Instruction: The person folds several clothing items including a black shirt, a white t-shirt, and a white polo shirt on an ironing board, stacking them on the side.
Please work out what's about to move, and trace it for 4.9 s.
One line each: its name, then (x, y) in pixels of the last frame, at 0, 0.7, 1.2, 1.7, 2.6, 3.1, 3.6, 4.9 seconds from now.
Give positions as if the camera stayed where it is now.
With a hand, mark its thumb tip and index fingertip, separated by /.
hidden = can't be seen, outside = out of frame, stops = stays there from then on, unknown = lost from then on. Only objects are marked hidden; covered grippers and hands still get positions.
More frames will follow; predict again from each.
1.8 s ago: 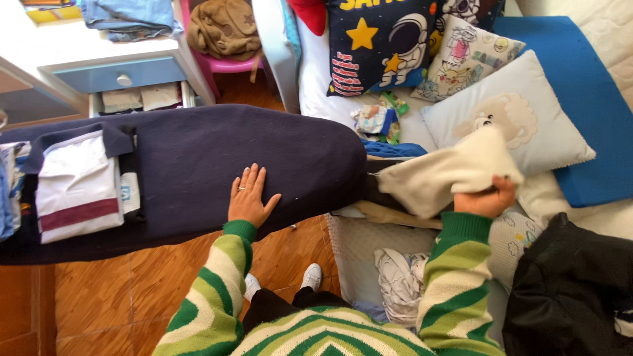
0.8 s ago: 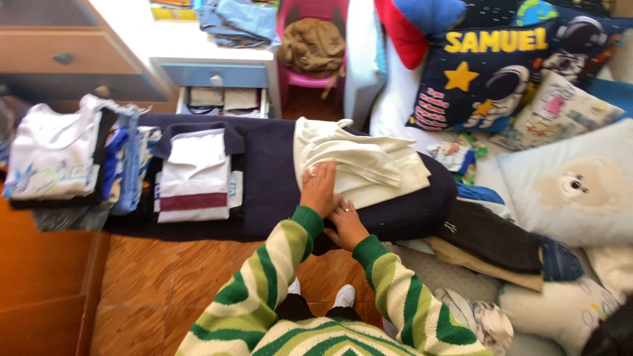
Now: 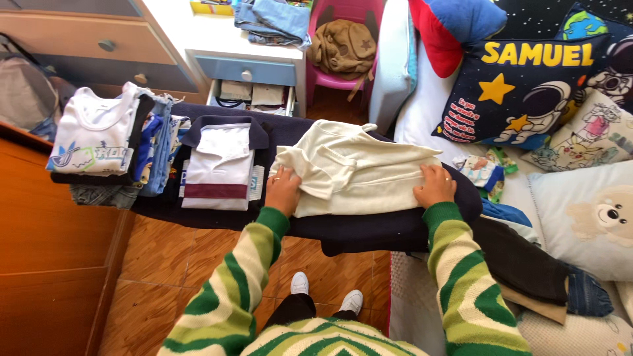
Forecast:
cream hooded sweatshirt: (351, 170) (344, 173) (359, 189) (358, 197) (343, 177) (346, 174) (359, 155) (357, 182)
left hand: (298, 188)/(299, 183) (312, 203)/(297, 189) (287, 240)/(290, 238) (281, 239)/(285, 239) (233, 176)/(219, 175) (297, 180)/(281, 182) (294, 129)/(292, 127) (286, 206)/(276, 204)
right hand: (418, 187)/(421, 166) (433, 204)/(434, 192) (450, 242)/(445, 241) (446, 263)/(440, 261) (428, 206)/(442, 201) (435, 201)/(443, 202) (474, 156)/(485, 149) (436, 217)/(450, 215)

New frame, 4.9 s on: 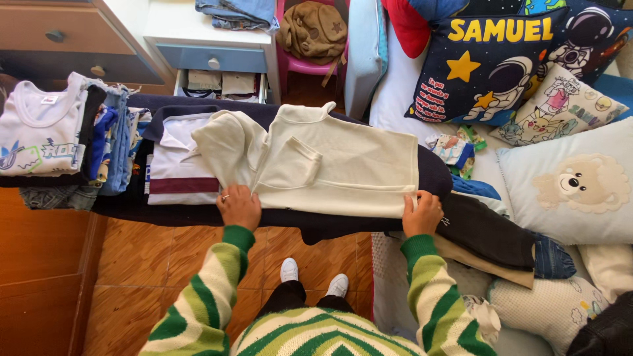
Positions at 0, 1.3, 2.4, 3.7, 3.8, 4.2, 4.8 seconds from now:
left hand: (256, 196)/(246, 194) (271, 189)/(257, 169) (270, 193)/(257, 170) (222, 132)/(188, 129) (209, 131)/(195, 134) (161, 149)/(155, 153) (175, 139)/(166, 137)
right hand: (406, 196)/(419, 194) (342, 166)/(357, 156) (314, 186)/(306, 185) (301, 203)/(309, 173) stops

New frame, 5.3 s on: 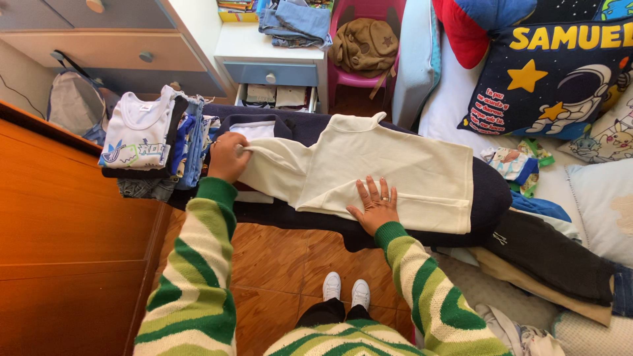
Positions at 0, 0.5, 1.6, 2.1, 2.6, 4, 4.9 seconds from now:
cream hooded sweatshirt: (366, 173) (366, 173) (392, 176) (390, 174) (390, 173) (388, 177) (385, 179)
left hand: (250, 152)/(247, 146) (231, 164)/(234, 159) (392, 179)/(395, 177) (352, 195)/(335, 168) (358, 199)/(351, 168) (349, 115)/(342, 113) (323, 157)/(322, 148)
right hand: (347, 209)/(357, 181) (348, 208)/(358, 181) (358, 208)/(364, 189) (353, 213)/(367, 186) (349, 184)/(351, 167) (464, 149)/(475, 140) (467, 175)/(474, 167)

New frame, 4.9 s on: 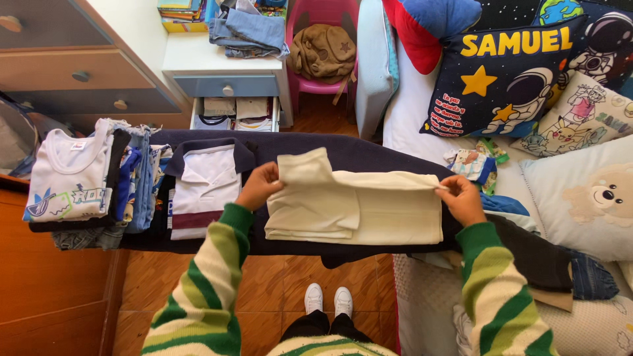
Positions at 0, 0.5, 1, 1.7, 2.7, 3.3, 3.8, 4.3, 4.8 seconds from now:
left hand: (288, 187)/(286, 177) (293, 201)/(290, 195) (298, 179)/(301, 175) (309, 196)/(300, 182) (314, 181)/(313, 175) (300, 200)/(294, 191) (301, 179)/(293, 188) (341, 208)/(320, 179) (357, 227)/(339, 192)
right hand: (433, 191)/(439, 182) (444, 192)/(450, 188) (388, 186)/(388, 183) (395, 199)/(426, 182) (397, 201)/(427, 183) (340, 201)/(350, 185) (329, 196)/(338, 189) (398, 192)/(408, 186) (419, 208)/(439, 212)

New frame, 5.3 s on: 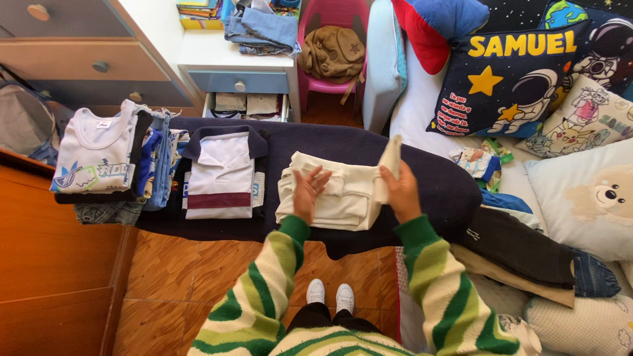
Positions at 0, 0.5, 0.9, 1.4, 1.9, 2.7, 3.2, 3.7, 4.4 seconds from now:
cream hooded sweatshirt: (342, 192) (327, 187) (324, 194) (319, 195) (324, 192) (350, 161) (340, 193) (327, 185) (215, 178)
left hand: (291, 171)/(322, 164) (309, 172)/(309, 173) (303, 179)/(297, 174) (339, 187)/(330, 168) (333, 194)/(308, 170) (301, 143)/(335, 147) (315, 177)/(310, 182) (303, 178)/(298, 178) (175, 175)/(163, 167)
right hand: (382, 167)/(385, 160) (297, 197)/(300, 176) (339, 183)/(345, 164) (352, 169)/(354, 169) (360, 179)/(368, 178) (349, 190)/(341, 184) (360, 203)/(366, 198) (351, 175)/(350, 179) (240, 178)/(253, 171)

